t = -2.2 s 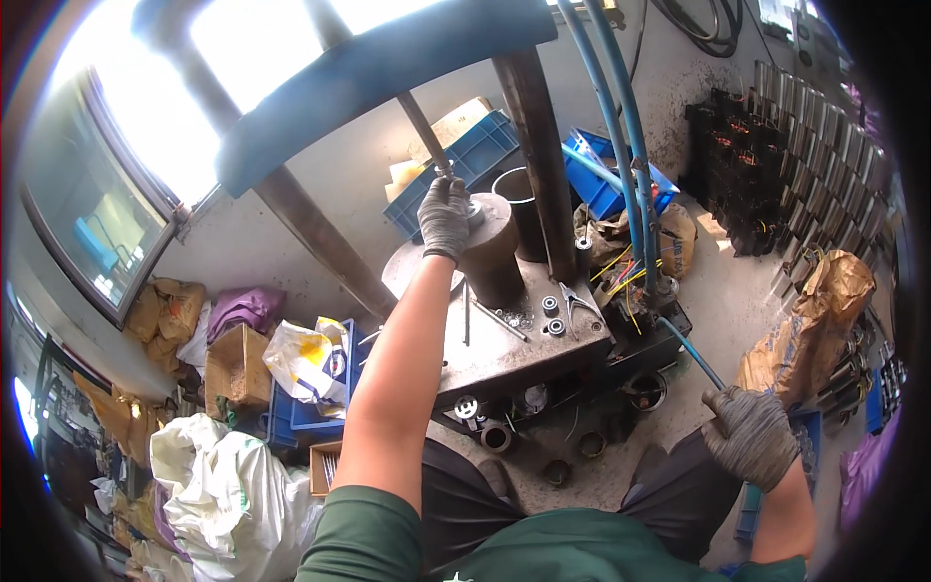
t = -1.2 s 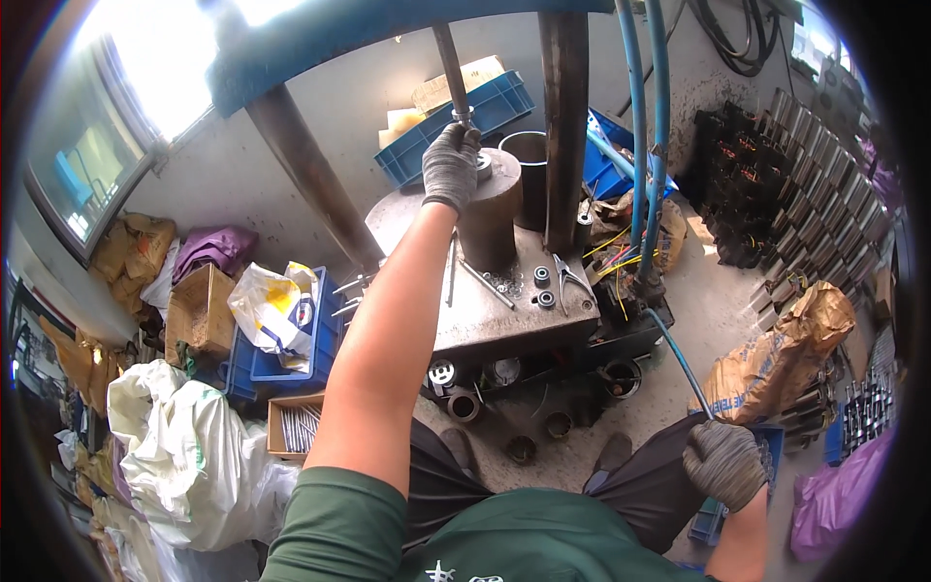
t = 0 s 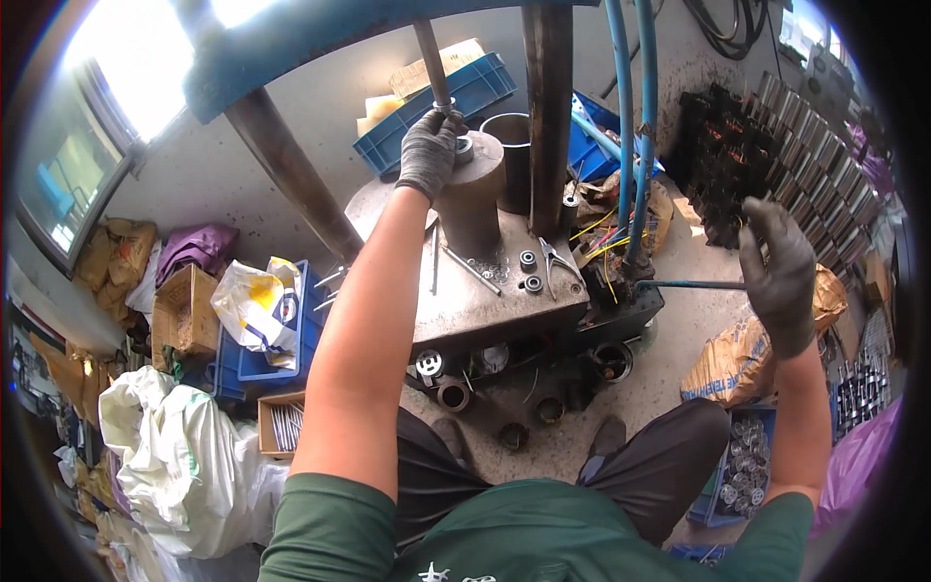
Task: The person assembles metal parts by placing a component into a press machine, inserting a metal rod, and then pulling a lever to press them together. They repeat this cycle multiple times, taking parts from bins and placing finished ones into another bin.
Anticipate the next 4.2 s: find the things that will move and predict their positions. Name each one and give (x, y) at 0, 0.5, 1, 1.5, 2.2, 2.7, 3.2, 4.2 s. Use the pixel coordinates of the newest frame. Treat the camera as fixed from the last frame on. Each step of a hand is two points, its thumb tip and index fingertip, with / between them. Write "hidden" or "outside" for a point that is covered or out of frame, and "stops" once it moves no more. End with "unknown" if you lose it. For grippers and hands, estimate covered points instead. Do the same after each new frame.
blue press lever with chrome ball knob: (706, 285) (683, 342) (682, 344) (681, 355) (688, 345) (688, 342) (705, 258) (706, 331)
steel pressing tube: (432, 61) (428, 61) (429, 64) (430, 66) (435, 76) (437, 77) (434, 77) (466, 301)
steel shaft assembly with rotor and bearing: (457, 141) (453, 144) (454, 143) (452, 142) (455, 145) (455, 144) (459, 142) (497, 371)
left hand: (455, 114)/(459, 120) (457, 116)/(459, 121) (455, 119)/(456, 122) (448, 109)/(449, 107) (449, 114)/(453, 118) (452, 116)/(454, 118) (451, 115)/(454, 109) (479, 322)/(494, 338)
right hand: (744, 232)/(744, 206) (703, 407)/(708, 388) (701, 416)/(699, 395) (689, 438)/(697, 430) (700, 420)/(702, 403) (707, 411)/(703, 394) (721, 168)/(723, 156) (639, 392)/(649, 359)

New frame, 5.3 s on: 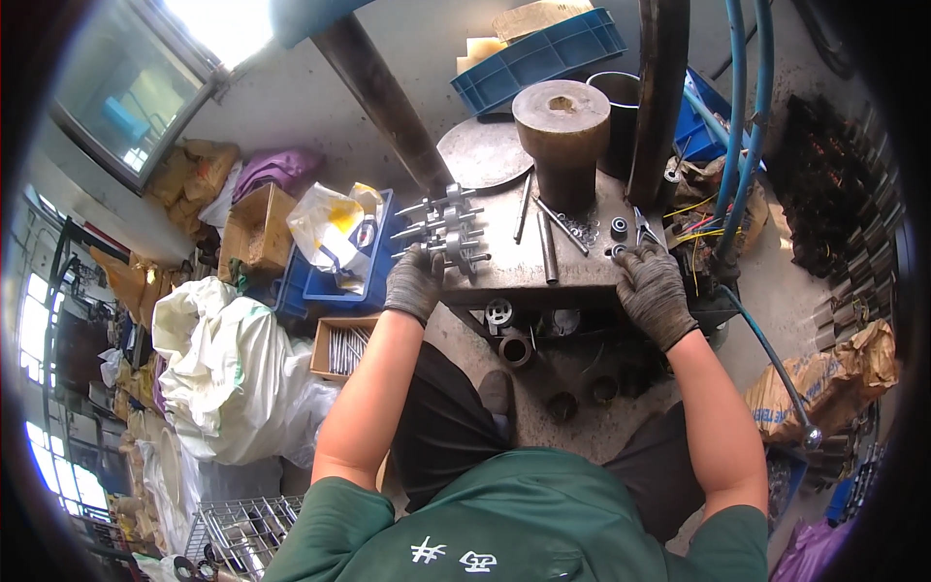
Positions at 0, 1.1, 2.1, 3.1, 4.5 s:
thin steel shaft: (522, 208) (524, 237) (581, 290) (613, 316) (543, 267)
small ball bearing: (618, 224) (618, 224) (626, 231) (623, 264) (553, 278)
left hand: (412, 243)/(417, 248) (522, 266)/(512, 251) (593, 327)/(599, 303) (609, 355)/(620, 340) (573, 311)/(581, 285)
right hand: (622, 277)/(619, 256) (621, 294)/(618, 266) (622, 236)/(627, 225) (635, 265)/(623, 247) (525, 327)/(523, 321)

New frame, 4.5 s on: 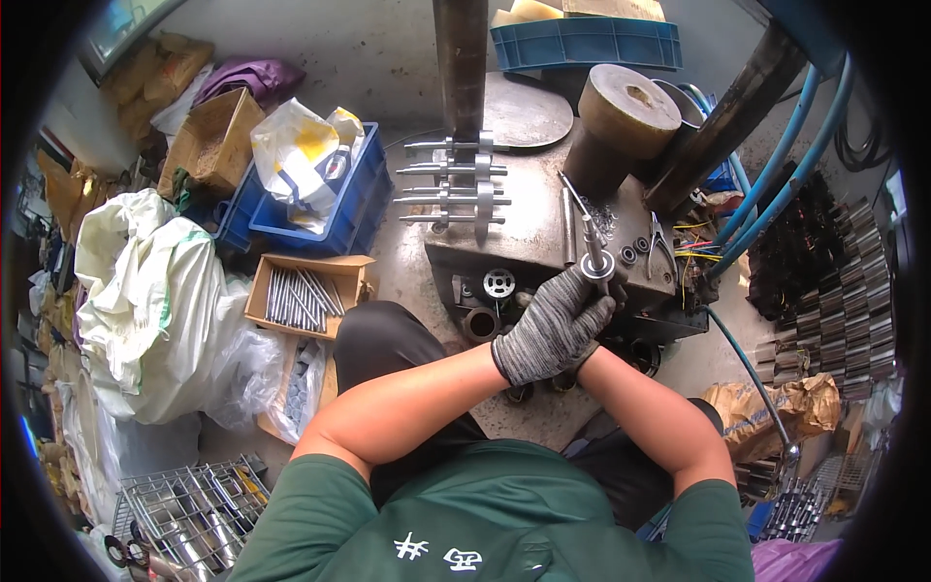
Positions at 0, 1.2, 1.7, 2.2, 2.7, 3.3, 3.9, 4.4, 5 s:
blue press lever with chrome ball knob: (754, 374) (754, 374) (754, 374) (755, 376) (778, 338) (778, 322) (752, 360) (730, 383) (729, 380)
steel pressing tube: (567, 226) (578, 230) (576, 233) (575, 190) outside outside outside outside outside
thin steel shaft: (594, 250) (583, 299) (579, 297) (573, 261) (612, 49) (614, 52) (628, 47) (641, 52) (639, 53)
small ball bearing: (596, 265) (580, 281) (578, 277) (576, 248) (595, 29) (609, 25) (629, 34) (642, 40) (641, 45)
round perforated metal rotor: (499, 284) (662, 100) (647, 91) stops
left hand: (609, 304)/(622, 279) (594, 305)/(592, 309) (588, 304)/(585, 296) (581, 274)/(584, 256) (624, 50)/(614, 25) (616, 39)/(618, 25) (630, 54)/(635, 34) (649, 59)/(641, 17) (648, 60)/(644, 24)
right hand: (519, 304)/(513, 298) (662, 115)/(669, 102) (654, 102)/(663, 87) (761, 415)/(771, 390) (820, 323)/(834, 301) (828, 282)/(832, 274) (761, 418)/(771, 389) (716, 463)/(725, 449) (720, 462)/(730, 447)

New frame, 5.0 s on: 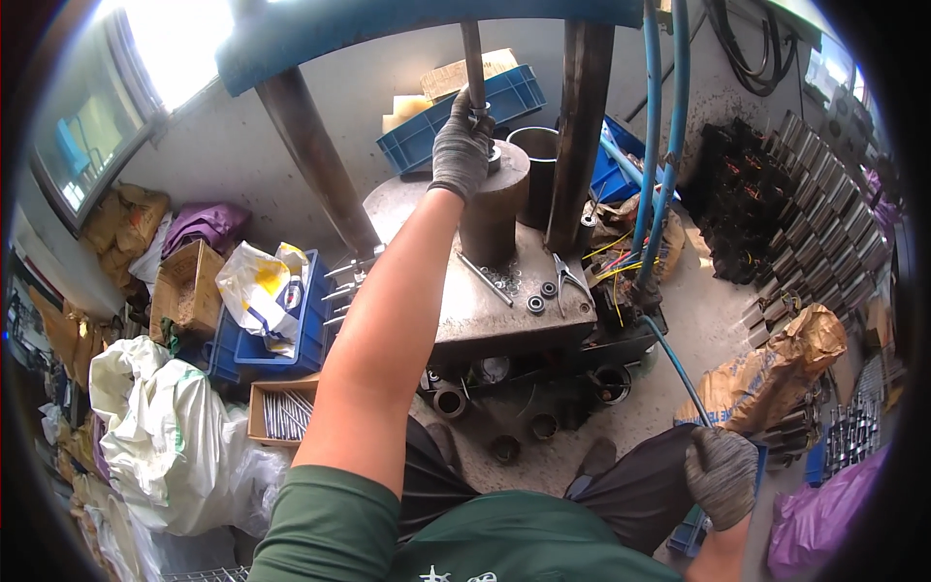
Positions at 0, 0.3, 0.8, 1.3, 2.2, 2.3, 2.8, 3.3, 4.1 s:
blue press lever with chrome ball knob: (681, 372) (690, 363) (711, 320) (682, 372) (685, 376) (684, 376) (688, 371) (688, 370) (710, 332)
left hand: (489, 123)/(476, 91) (490, 124)/(482, 96) (488, 123)/(480, 100) (494, 122)/(482, 99) (491, 117)/(488, 114) stops
right hand: (693, 453)/(700, 435) (721, 412)/(725, 387) (751, 286)/(748, 261) (693, 458)/(693, 439) (693, 461)/(699, 453) (693, 460)/(700, 451) (697, 453)/(699, 436) (699, 451)/(699, 435) (761, 307)/(760, 285)

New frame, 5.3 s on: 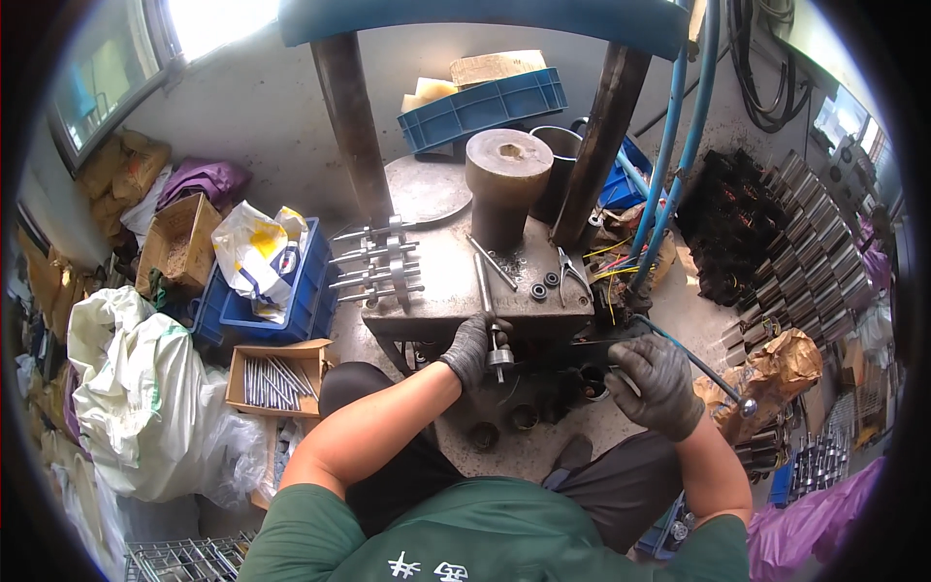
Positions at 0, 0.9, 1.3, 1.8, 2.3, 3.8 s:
thin steel shaft: (496, 355) (411, 337) (388, 319) stops
thin steel shaft: (493, 263) (493, 263) (493, 263) (493, 263) (490, 266) (556, 328)
small ball bearing: (493, 329) (403, 330) (373, 321) stops
round perforated metal rotor: (499, 358) (433, 348) (402, 318) stops
left hand: (494, 314)/(506, 326) (389, 317)/(395, 314) (359, 314)/(372, 314) (515, 322)/(511, 303) (517, 327)/(516, 300) (553, 378)/(552, 359)
right hand: (613, 381)/(618, 356) (562, 317)/(561, 301) (551, 320)/(550, 303) (542, 316)/(539, 303) (553, 291)/(554, 281) (572, 290)/(563, 273)

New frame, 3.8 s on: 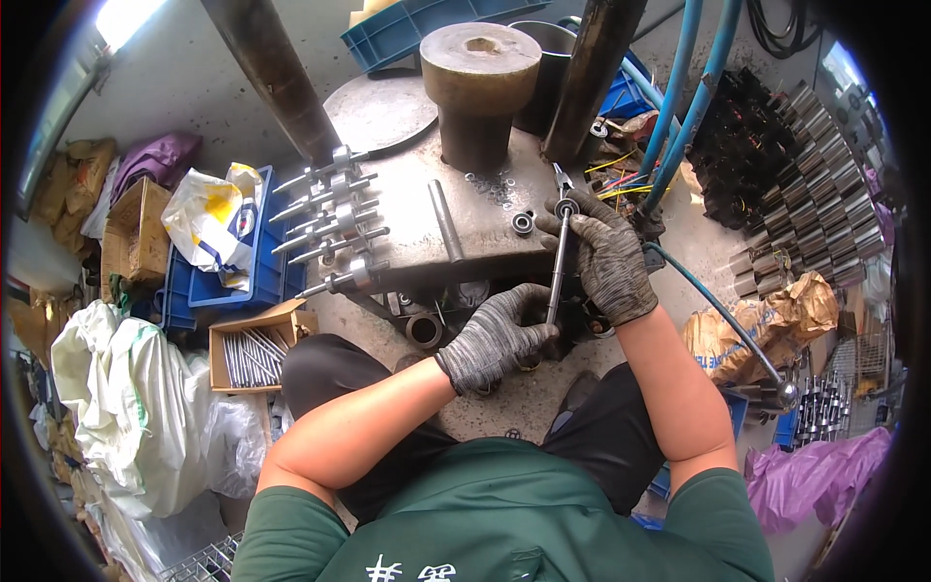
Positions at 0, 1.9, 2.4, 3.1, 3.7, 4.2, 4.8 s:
thin steel shaft: (559, 269) (595, 199) (601, 237) hidden hidden hidden hidden
small ball bearing: (566, 208) (589, 200) hidden hidden hidden hidden hidden
left hand: (558, 332)/(555, 304) (433, 266)/(442, 240) (473, 190)/(474, 171) (503, 387)/(511, 368) (475, 380)/(483, 363) (464, 378)/(468, 361) (462, 381)/(463, 365)
right hand: (576, 220)/(562, 198) (602, 192)/(587, 178) (595, 255)/(584, 238) (698, 390)/(700, 383) (689, 490)/(691, 489) (694, 473)/(695, 470) (693, 460)/(704, 467)

